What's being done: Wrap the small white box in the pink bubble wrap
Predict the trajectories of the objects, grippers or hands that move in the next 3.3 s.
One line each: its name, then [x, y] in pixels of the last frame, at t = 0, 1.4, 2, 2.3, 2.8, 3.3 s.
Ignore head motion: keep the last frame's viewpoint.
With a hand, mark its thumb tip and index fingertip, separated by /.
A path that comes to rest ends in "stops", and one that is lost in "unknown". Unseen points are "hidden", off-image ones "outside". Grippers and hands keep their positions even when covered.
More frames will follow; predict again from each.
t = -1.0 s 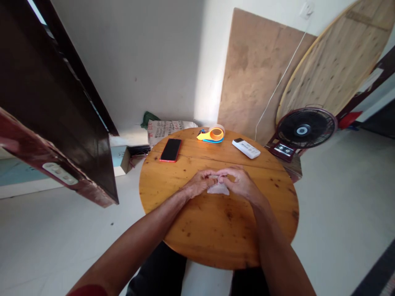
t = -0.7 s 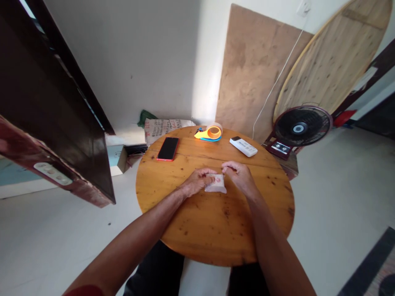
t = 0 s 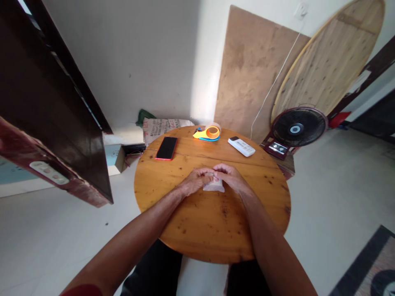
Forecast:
left hand: [217, 179]/[218, 176] [218, 176]/[216, 171] [218, 178]/[216, 170] [215, 176]/[213, 168] [206, 168]/[205, 165] [205, 168]/[205, 165]

